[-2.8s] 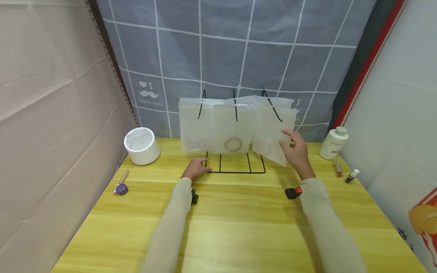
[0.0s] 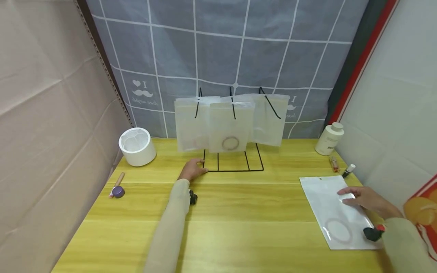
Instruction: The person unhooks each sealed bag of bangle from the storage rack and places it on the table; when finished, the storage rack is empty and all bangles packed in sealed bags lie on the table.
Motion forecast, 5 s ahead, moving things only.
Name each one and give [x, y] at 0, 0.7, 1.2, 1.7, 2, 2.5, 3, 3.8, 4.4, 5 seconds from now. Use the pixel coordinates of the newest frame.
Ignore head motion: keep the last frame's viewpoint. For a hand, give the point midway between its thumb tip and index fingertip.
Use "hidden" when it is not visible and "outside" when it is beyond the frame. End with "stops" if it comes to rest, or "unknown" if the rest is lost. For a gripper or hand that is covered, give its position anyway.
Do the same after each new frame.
sealed bag with pink bangle: [336, 212] [338, 205] [340, 203] [352, 211] stops
sealed bag with pale bangle: [268, 120] [268, 120] [268, 120] [268, 120] [268, 120] [269, 120] [266, 121] [273, 134] [282, 145] [302, 182]
right hand: [343, 199] [344, 195] [345, 194] [337, 180] [306, 147] [279, 122] [273, 121] [283, 131] [296, 142] [315, 173]

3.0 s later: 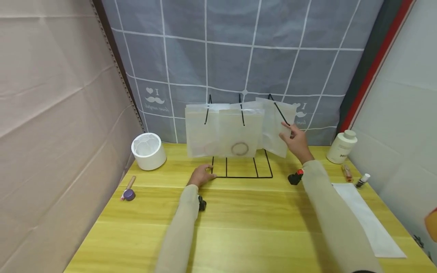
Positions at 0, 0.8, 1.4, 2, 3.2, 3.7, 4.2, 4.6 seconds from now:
sealed bag with pale bangle: [275, 127] [281, 140] [291, 151] [311, 190] [315, 214] [315, 215] [303, 220] [303, 220]
right hand: [282, 127] [292, 137] [305, 149] [326, 181] [321, 207] [323, 200] [276, 153] [255, 138]

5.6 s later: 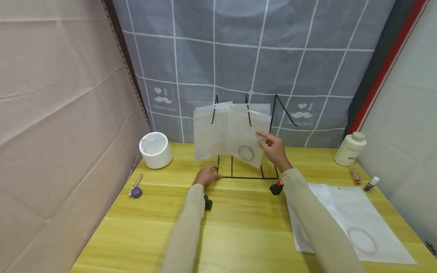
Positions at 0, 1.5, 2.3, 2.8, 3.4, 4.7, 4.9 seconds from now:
sealed bag with dark brown bangle: [248, 138] [259, 156] [272, 209] [273, 210] [273, 209] [275, 199] [275, 199]
sealed bag with blue bangle: [257, 108] [257, 108] [257, 108] [257, 108] [257, 108] [251, 122] [251, 123]
right hand: [258, 137] [273, 157] [283, 204] [284, 206] [286, 203] [256, 131] [257, 131]

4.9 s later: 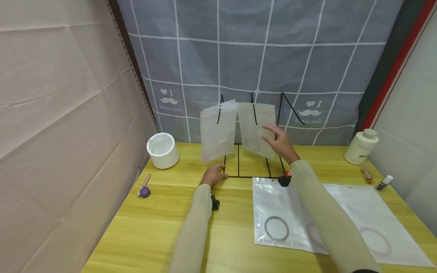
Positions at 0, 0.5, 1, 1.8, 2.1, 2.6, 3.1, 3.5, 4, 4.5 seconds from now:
sealed bag with blue bangle: [257, 130] [259, 137] [262, 145] [267, 154] [268, 171] [246, 212] [237, 210] stops
right hand: [263, 131] [268, 137] [272, 143] [281, 154] [281, 169] [258, 201] [249, 203] [247, 202] [271, 179] [284, 174]

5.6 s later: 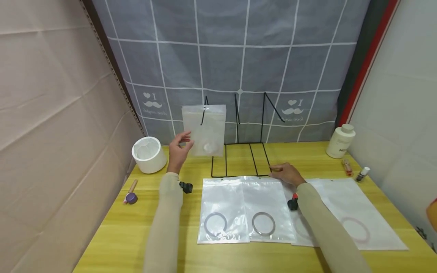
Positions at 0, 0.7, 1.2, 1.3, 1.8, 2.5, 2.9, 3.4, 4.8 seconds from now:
sealed bag with light pink bangle: [203, 132] [206, 134] [206, 136] [207, 138] [205, 147] [193, 161] [185, 201] [180, 213] [182, 210]
left hand: [190, 136] [194, 134] [196, 128] [196, 129] [194, 139] [182, 154] [172, 188] [170, 202] [180, 183]

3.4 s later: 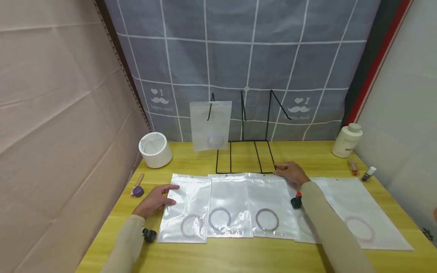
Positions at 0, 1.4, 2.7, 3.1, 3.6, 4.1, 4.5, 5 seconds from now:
sealed bag with light pink bangle: [186, 208] [189, 204] [201, 215] stops
sealed bag with purple bangle: [210, 126] [210, 126] [212, 128] [213, 132] [212, 139] [206, 149] [191, 178] [161, 207]
left hand: [176, 197] [186, 179] [201, 124] [203, 126] [200, 132] [194, 143] [176, 164] [152, 192]

